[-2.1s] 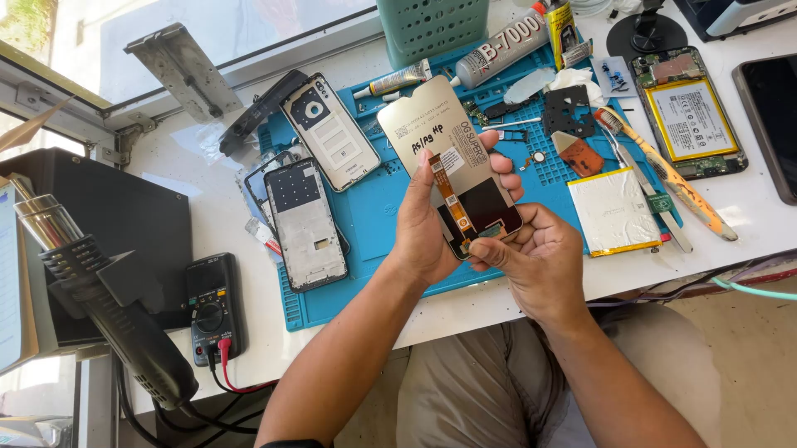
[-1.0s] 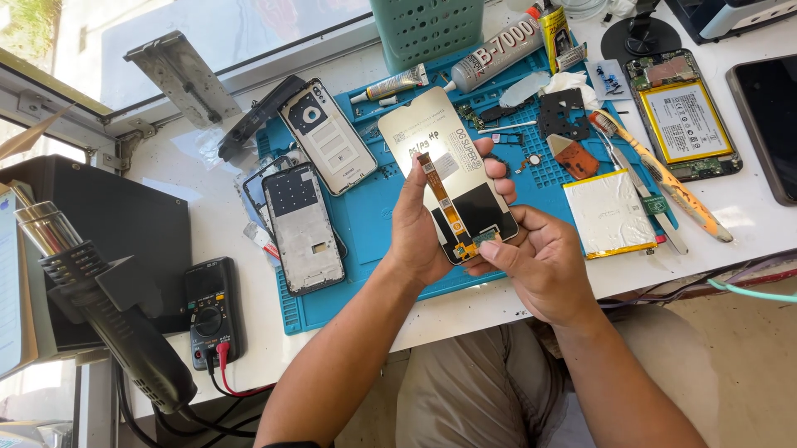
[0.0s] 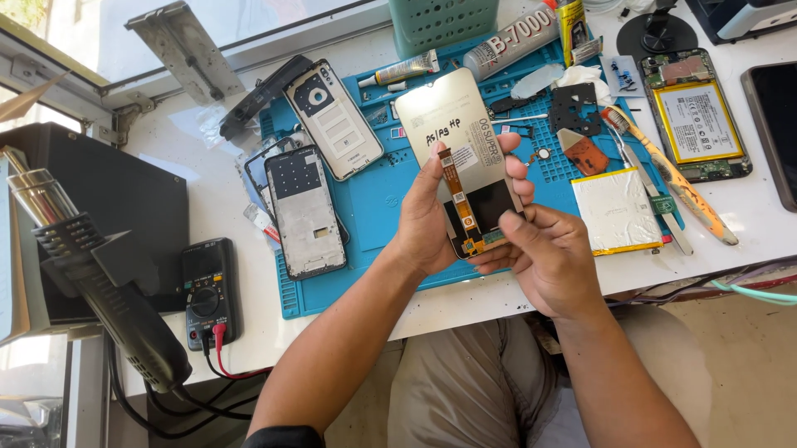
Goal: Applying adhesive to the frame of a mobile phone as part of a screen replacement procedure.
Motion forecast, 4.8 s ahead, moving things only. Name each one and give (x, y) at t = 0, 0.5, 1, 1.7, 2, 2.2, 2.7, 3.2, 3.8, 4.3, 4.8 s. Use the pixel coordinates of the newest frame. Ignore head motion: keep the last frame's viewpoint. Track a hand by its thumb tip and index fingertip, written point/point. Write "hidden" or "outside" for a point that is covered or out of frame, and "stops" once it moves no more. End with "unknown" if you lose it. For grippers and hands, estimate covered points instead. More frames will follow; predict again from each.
replacement phone screen with orange flex cable: (457, 162) (454, 165) (453, 161) (452, 163) (454, 161) (456, 162) (495, 190) (513, 183) (420, 156) (331, 118) (332, 118)
grey and black phone frame: (305, 212) (305, 212) (305, 212) (305, 212) (305, 212) (305, 212) (305, 212) (305, 212) (302, 193) (303, 195) (287, 199)
left hand: (437, 148)/(515, 138) (428, 144)/(500, 131) (423, 146)/(506, 128) (427, 155)/(515, 144) (436, 156)/(517, 141) (452, 166)/(515, 139) (509, 194)/(552, 173) (478, 163)/(503, 153) (350, 212)/(270, 180) (337, 217)/(258, 189) (312, 223)/(228, 190)
right hand: (507, 216)/(502, 235) (514, 238)/(488, 208) (493, 252)/(488, 223) (488, 264)/(490, 240) (489, 255)/(494, 236) (487, 256)/(491, 235) (501, 237)/(494, 230) (509, 226)/(503, 213) (423, 199)/(422, 201) (339, 148)/(341, 139) (344, 148)/(363, 129)

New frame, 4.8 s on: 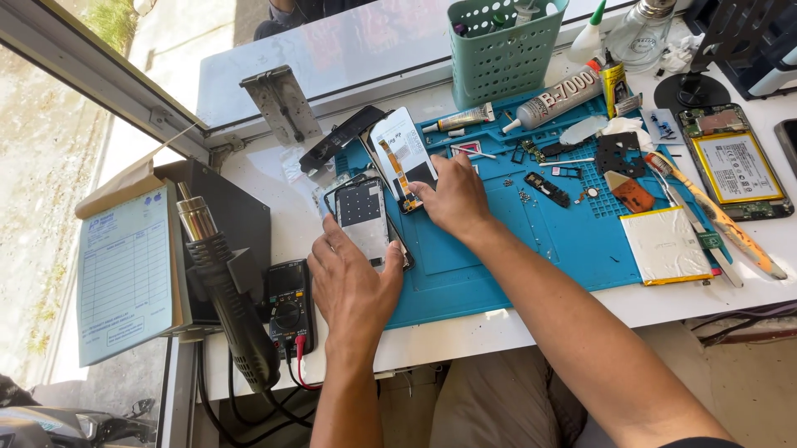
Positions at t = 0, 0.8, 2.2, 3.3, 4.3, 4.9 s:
grey and black phone frame: (365, 227) (410, 237) (599, 190) (593, 244) (563, 222) (599, 271)
left hand: (392, 247)/(324, 218) (441, 266)/(365, 213) (620, 245)/(580, 153) (556, 195)/(602, 215) (541, 179)/(596, 189) (596, 223)/(651, 258)
right hand: (413, 185)/(427, 169) (418, 198)/(432, 179) (606, 215)/(605, 234) (631, 261)/(629, 261) (625, 263)/(629, 244) (709, 254)/(718, 244)

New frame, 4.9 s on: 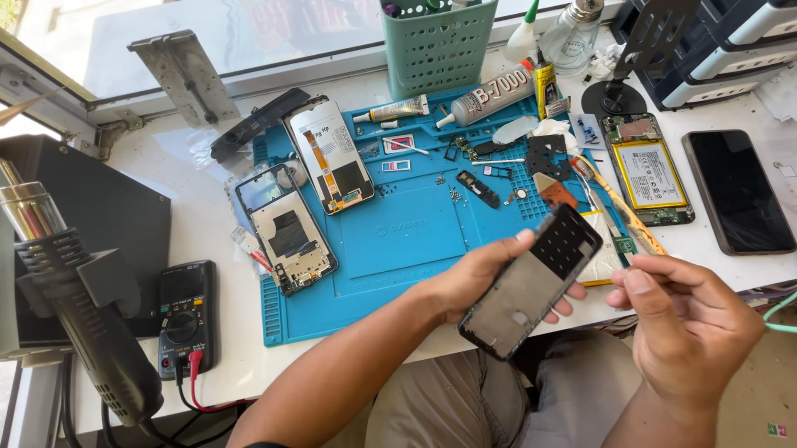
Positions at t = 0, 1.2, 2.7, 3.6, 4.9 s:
grey and black phone frame: (530, 283) (535, 267) (513, 267) stops
small yellow and silver glue tube: (398, 109) (424, 105) (616, 216) (656, 290) (653, 290)
white glue tube cap: (361, 118) hidden (627, 185) (680, 249) (672, 258)
left hand: (529, 232)/(580, 269) (433, 184)/(462, 216) (509, 208)/(562, 245) (509, 208)/(566, 237) (508, 205)/(563, 234)
right hand: (634, 269)/(642, 258) (372, 110)/(375, 120) (632, 194)/(620, 205) (680, 254)/(667, 246) (672, 262)/(661, 227)

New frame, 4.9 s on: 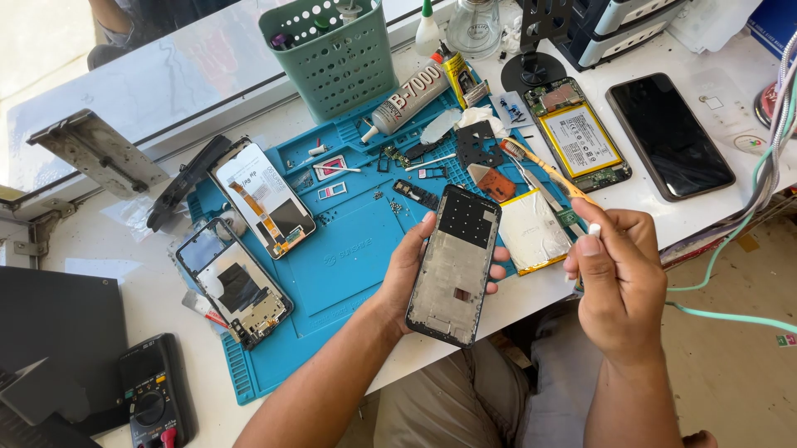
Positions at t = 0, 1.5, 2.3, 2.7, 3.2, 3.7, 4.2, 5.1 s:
small yellow and silver glue tube: (584, 268) (570, 273) (575, 276) (578, 276) (574, 283) (585, 271) (589, 267) (589, 254)
white glue tube cap: (594, 231) (570, 234) (581, 233) (587, 235) (584, 233) (595, 226) (595, 225) (584, 233)
right hand: (591, 237)/(578, 203) (575, 238)/(564, 239) (585, 239)/(575, 236) (596, 236)/(581, 236) (577, 245)/(593, 243) (596, 235)/(604, 230) (599, 227)/(599, 225) (573, 241)/(589, 238)

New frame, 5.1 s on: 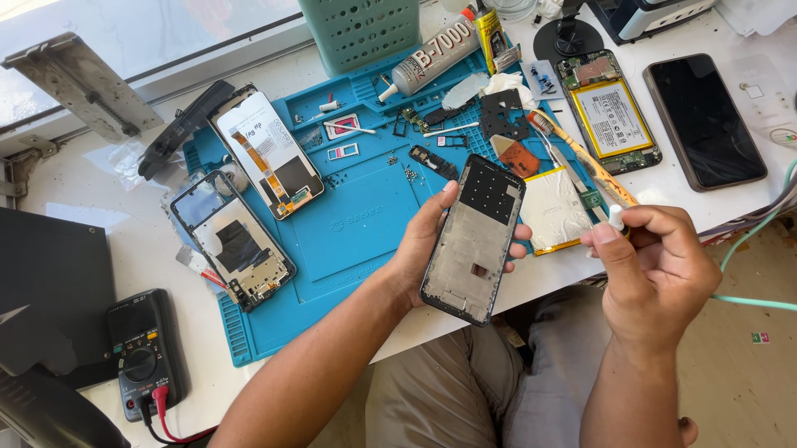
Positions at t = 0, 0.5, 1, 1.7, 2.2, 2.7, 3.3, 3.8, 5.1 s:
grey and black phone frame: (474, 239) (475, 239) (473, 239) (473, 240) (473, 240) (473, 242) (477, 243) (477, 242) (447, 218)
small yellow and silver glue tube: (619, 239) (614, 241) (603, 256) (598, 268) (598, 265) (609, 243) hidden hidden (537, 227)
white glue tube cap: (616, 217) (625, 207) (619, 210) (614, 239) (602, 226) (620, 196) (488, 98) (470, 127) hidden
left hand: (455, 183)/(517, 205) (456, 182)/(518, 207) (456, 183)/(518, 206) (455, 183)/(517, 205) (455, 184)/(517, 205) (456, 185)/(517, 209) (458, 186)/(521, 205) (461, 185)/(522, 208) (406, 173)/(492, 179)
right hand: (604, 224)/(621, 222) (628, 215)/(614, 204) (628, 215)/(627, 221) (605, 253)/(629, 229) (612, 231)/(602, 222) (625, 210)/(614, 199) (499, 106)/(512, 113) (494, 112)/(489, 126) (536, 241)/(556, 232)

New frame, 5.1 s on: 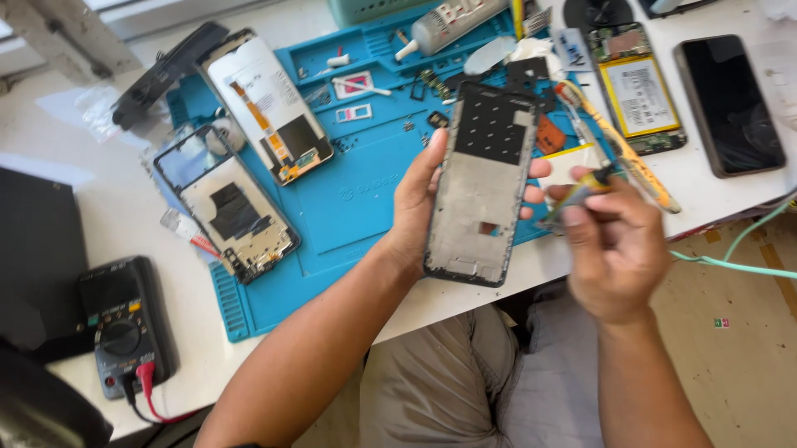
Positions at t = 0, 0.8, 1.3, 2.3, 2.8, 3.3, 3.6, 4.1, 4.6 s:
grey and black phone frame: (481, 184) (501, 203) (503, 204) (503, 203) (502, 203) stops
small yellow and silver glue tube: (574, 199) (541, 264) (511, 258) (511, 250) (509, 252) (511, 246) (514, 245) (515, 240) (518, 236)
left hand: (440, 131)/(533, 143) (474, 145)/(556, 172) (477, 147)/(557, 182) (477, 152)/(522, 196) (474, 148)/(550, 187) (474, 150)/(523, 202) (475, 152)/(522, 201) (472, 152)/(518, 213) (471, 153)/(518, 210)
right hand: (572, 214)/(596, 205) (534, 287)/(534, 248) (504, 269)/(500, 248) (503, 264)/(501, 241) (502, 266)/(499, 243) (503, 261)/(501, 237) (505, 260)/(506, 235) (508, 248)/(507, 232) (509, 243)/(508, 228)

